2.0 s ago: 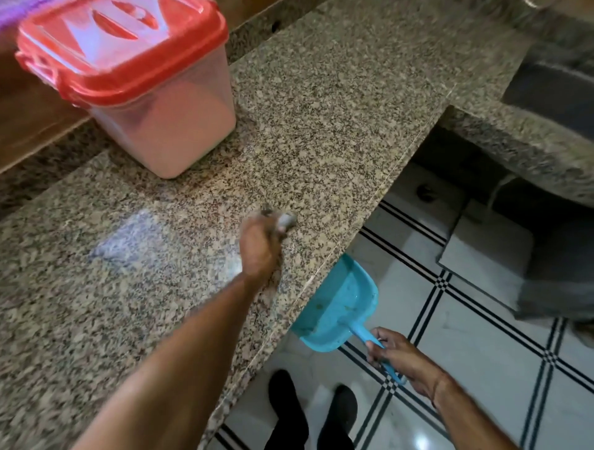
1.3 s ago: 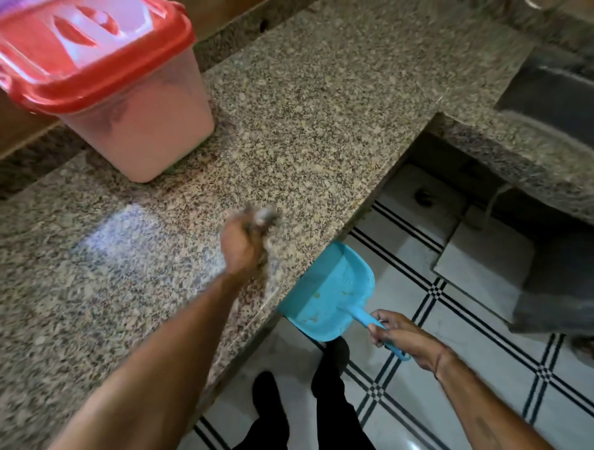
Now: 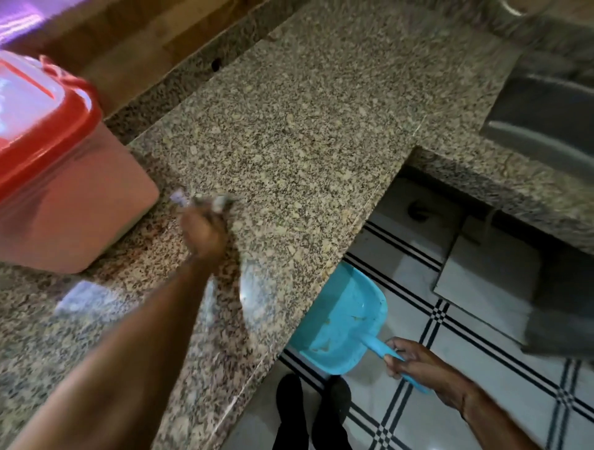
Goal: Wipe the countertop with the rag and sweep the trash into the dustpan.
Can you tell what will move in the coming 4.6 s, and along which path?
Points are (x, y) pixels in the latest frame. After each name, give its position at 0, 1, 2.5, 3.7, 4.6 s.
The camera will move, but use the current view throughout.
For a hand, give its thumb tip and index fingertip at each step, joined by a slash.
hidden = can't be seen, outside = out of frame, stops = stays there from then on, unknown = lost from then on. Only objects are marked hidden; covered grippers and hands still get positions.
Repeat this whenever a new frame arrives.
light blue plastic dustpan: (343, 320) (344, 334) (296, 446) (302, 428) (295, 436)
dirty off-white rag: (212, 203) (330, 249) (210, 397) (194, 334) (251, 371)
left hand: (222, 198)/(225, 210) (330, 250)/(331, 246) (206, 410)/(203, 402) (191, 334)/(199, 328) (249, 368)/(248, 375)
right hand: (384, 360)/(386, 363) (382, 382)/(382, 385) outside outside outside

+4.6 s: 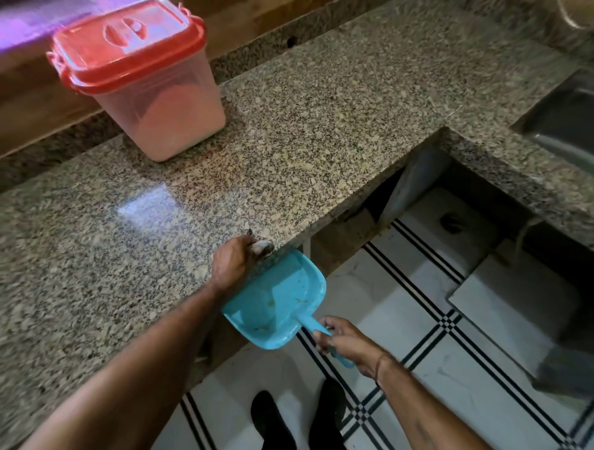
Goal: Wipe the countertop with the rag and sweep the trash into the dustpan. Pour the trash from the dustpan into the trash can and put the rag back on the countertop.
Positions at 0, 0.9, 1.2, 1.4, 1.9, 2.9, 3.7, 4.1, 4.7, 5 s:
light blue plastic dustpan: (278, 302) (280, 300) (279, 306) (277, 305) (270, 300) (267, 306) (273, 310) (241, 365) outside outside
dirty off-white rag: (259, 247) (234, 256) (262, 240) (267, 242) (256, 251) (250, 246) (260, 290) (201, 349) outside outside
left hand: (258, 243)/(256, 250) (225, 257)/(223, 262) (259, 237)/(254, 238) (264, 237)/(265, 239) (248, 246)/(244, 260) (245, 242)/(244, 247) (258, 293)/(254, 294) (202, 350)/(200, 351) outside outside
right hand: (313, 334)/(315, 334) (308, 333)/(310, 335) (305, 337)/(306, 340) (308, 338)/(309, 340) (297, 327)/(297, 331) (290, 337)/(290, 340) (287, 348)/(287, 352) (269, 407)/(272, 409) outside outside

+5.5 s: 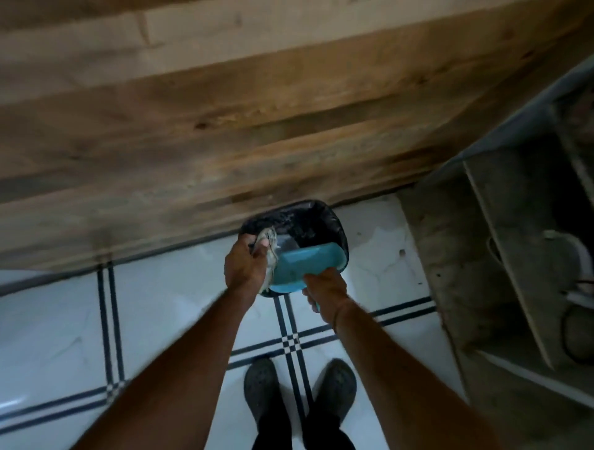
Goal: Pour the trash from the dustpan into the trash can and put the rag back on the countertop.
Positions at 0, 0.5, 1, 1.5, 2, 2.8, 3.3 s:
light blue plastic dustpan: (306, 264) (290, 232) (288, 241) (288, 241) (288, 241) hidden hidden
dirty off-white rag: (267, 254) (262, 250) (268, 259) (400, 383) hidden hidden outside
left hand: (263, 240)/(256, 241) (249, 235)/(253, 237) (256, 242)/(266, 245) (400, 200)/(467, 287) unknown
right hand: (303, 276)/(307, 280) (291, 274)/(287, 271) (295, 267)/(303, 254) (457, 405)/(429, 286) unknown

